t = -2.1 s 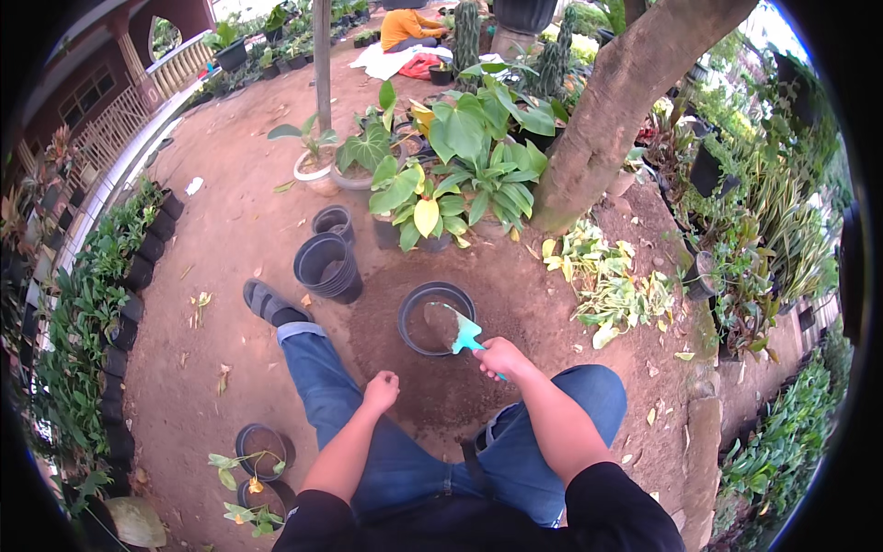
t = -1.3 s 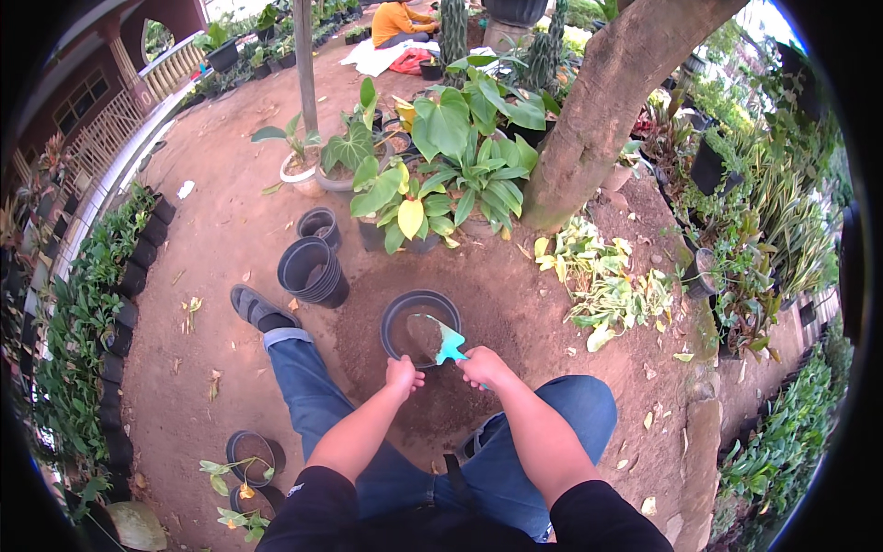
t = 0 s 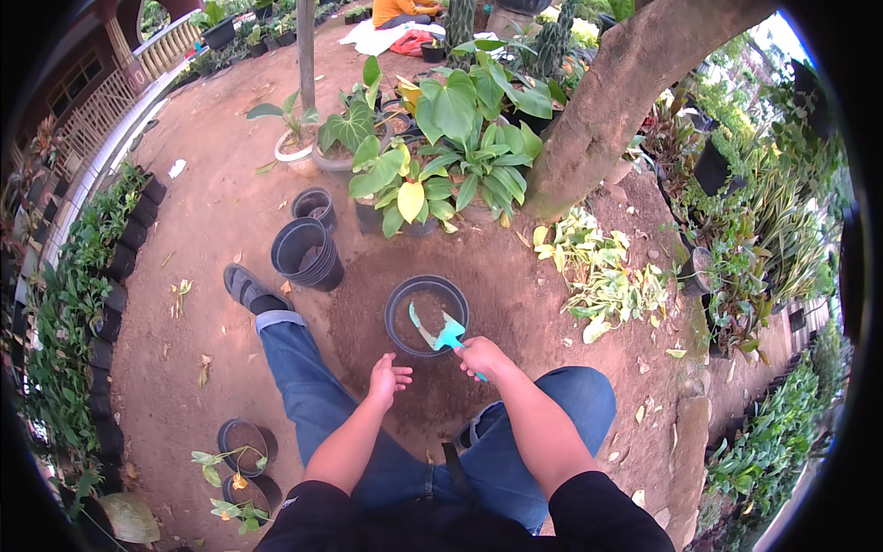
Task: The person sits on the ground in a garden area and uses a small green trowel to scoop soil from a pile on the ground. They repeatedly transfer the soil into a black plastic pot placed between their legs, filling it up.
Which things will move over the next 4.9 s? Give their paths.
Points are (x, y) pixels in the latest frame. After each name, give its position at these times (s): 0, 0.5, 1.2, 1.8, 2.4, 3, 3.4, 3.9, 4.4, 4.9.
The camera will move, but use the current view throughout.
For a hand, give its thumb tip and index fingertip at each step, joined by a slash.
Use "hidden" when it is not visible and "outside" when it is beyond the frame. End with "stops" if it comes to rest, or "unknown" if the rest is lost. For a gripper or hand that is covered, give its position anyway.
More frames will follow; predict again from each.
small turquoise-green trowel: (448, 334) (451, 333) (445, 343) (440, 340) (442, 343) (439, 341) (470, 281) (481, 289) (498, 290) (496, 289)
left hand: (386, 353)/(396, 355) (371, 366)/(382, 367) (397, 359)/(392, 346) (406, 363)/(396, 344) (401, 356)/(391, 336) (399, 345)/(388, 326) (372, 362)/(367, 357) (380, 366)/(375, 359) (376, 361)/(377, 353) (358, 358)/(358, 354)
right hand: (456, 348)/(458, 359) (450, 351)/(446, 364) (464, 358)/(473, 356) (466, 354)/(471, 353) (465, 353)/(469, 347) (461, 353)/(463, 358) (479, 312)/(469, 315) (487, 315)/(482, 326) (501, 311)/(498, 322) (504, 307)/(505, 317)

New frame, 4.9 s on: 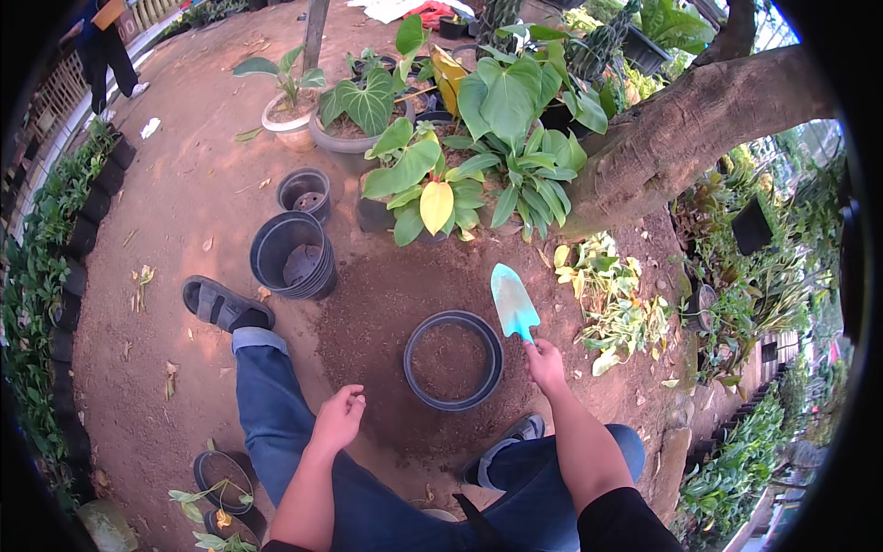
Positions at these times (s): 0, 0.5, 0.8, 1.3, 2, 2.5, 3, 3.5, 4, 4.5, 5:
small turquoise-green trowel: (520, 319) (516, 322) (511, 308) (468, 284) (433, 246) (436, 259) (409, 252) (401, 248) (412, 261) stops
left hand: (362, 399)/(360, 390) (376, 412)/(375, 399) (378, 414)/(377, 401) (386, 422)/(385, 407) (378, 426)/(378, 406) (376, 430)/(379, 409) stops
right hand: (527, 341)/(526, 350) (522, 347)/(524, 353) (524, 332)/(530, 331) (493, 300)/(499, 294) (453, 255)/(453, 246) (461, 264)/(459, 255) (432, 260)/(427, 249) (427, 254)/(422, 246) (437, 263)/(430, 253) (434, 255)/(437, 249) (432, 258)/(437, 258)

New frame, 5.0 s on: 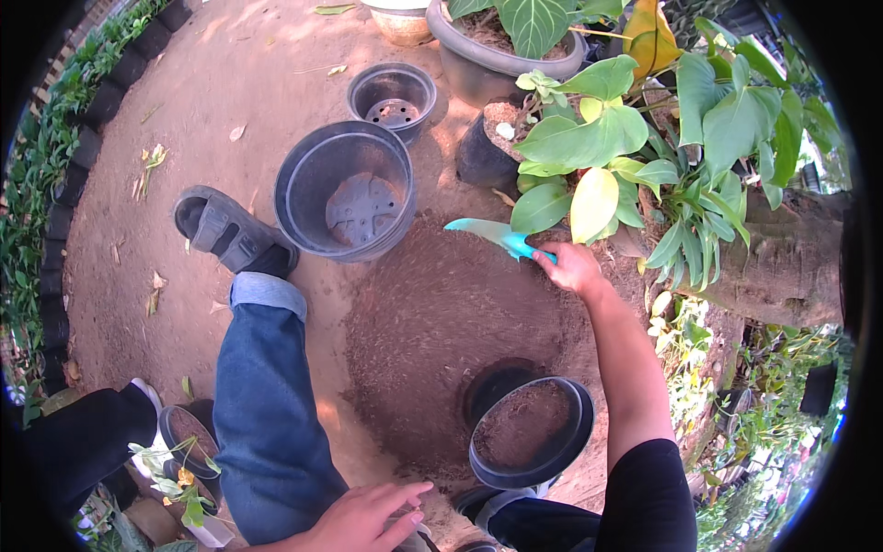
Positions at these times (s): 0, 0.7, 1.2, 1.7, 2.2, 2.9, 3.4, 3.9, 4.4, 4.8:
small turquoise-green trowel: (508, 241) (575, 277) (616, 393) (565, 447) (551, 435) (545, 437) (547, 437) (545, 438) (536, 458) (537, 468)
left hand: (418, 518)/(427, 487) (413, 465)/(411, 439) (409, 470)/(420, 456) (350, 463)/(369, 456) (369, 471)/(388, 458) (384, 457)/(401, 450) (387, 480)/(401, 472) outside (431, 463)/(440, 448) (469, 494)/(466, 455)
right hand: (538, 255)/(540, 253) (604, 298)/(602, 315) (626, 423)/(614, 426) (560, 471)/(550, 470) (546, 460)/(537, 461) (541, 456)/(531, 465) (540, 454)/(531, 465) (535, 458)/(527, 459) (539, 471)/(530, 482) (542, 491)/(534, 489)

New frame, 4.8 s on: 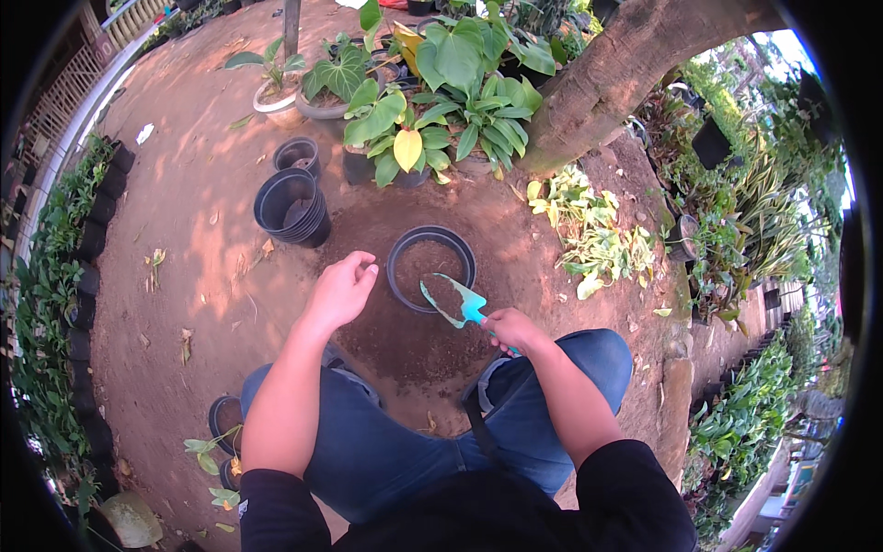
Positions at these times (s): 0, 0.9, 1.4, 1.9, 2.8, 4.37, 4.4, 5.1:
small turquoise-green trowel: (466, 306) (462, 305) (462, 306) (467, 288) (485, 290) (472, 273) (470, 277) (440, 269)
left hand: (373, 270)/(368, 259) (376, 291)/(367, 273) (379, 292)/(369, 278) (378, 294)/(369, 278) (386, 297)/(376, 280) (385, 294)/(375, 286) (384, 294)/(374, 284) (388, 293)/(379, 277)
right hand: (482, 321)/(482, 330) (482, 317)/(484, 327) (484, 314)/(487, 325) (485, 308)/(488, 321) (495, 291)/(488, 308) (477, 316)/(473, 310) (474, 322)/(469, 313) (448, 294)/(449, 298)

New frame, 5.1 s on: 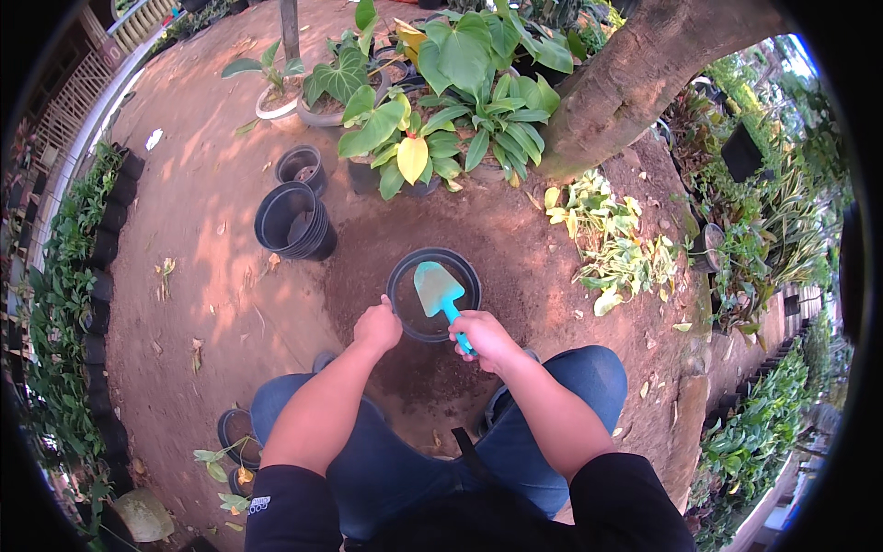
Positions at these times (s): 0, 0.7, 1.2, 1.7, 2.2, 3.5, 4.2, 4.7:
small turquoise-green trowel: (443, 298) (462, 293) (444, 301) (431, 309) (429, 319) (437, 321) (446, 297) (446, 300)
right hand: (451, 325)/(452, 329) (484, 318)/(474, 312) (458, 332)/(452, 325) (442, 344)/(441, 334) (443, 355)/(442, 339) (462, 341)/(459, 337) (472, 320)/(473, 314) (466, 320)/(465, 316)

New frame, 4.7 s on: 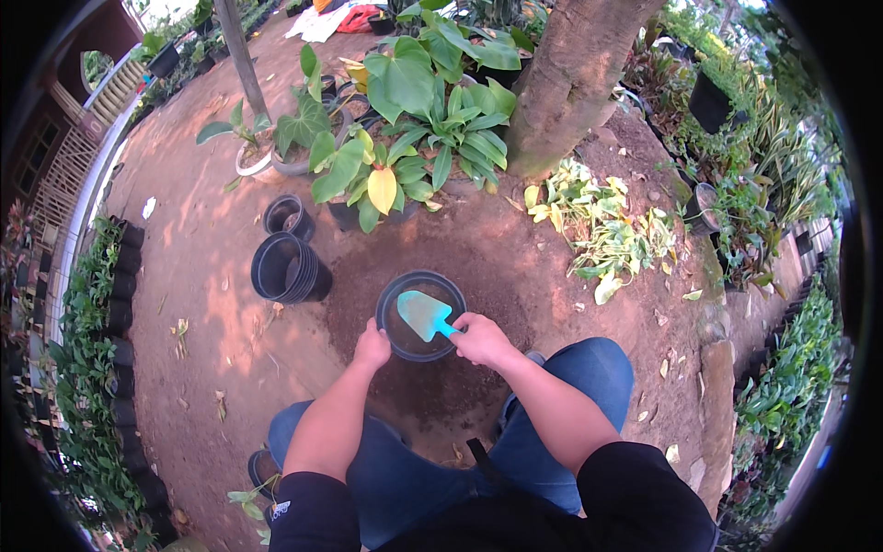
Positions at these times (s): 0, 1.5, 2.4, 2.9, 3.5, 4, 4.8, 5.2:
right hand: (456, 336)/(457, 332) (472, 321)/(471, 324) (465, 320)/(467, 324) (440, 345)/(447, 345) (452, 333)/(456, 334) (464, 322)/(464, 324) (448, 340)/(454, 341) (437, 347)/(445, 345)

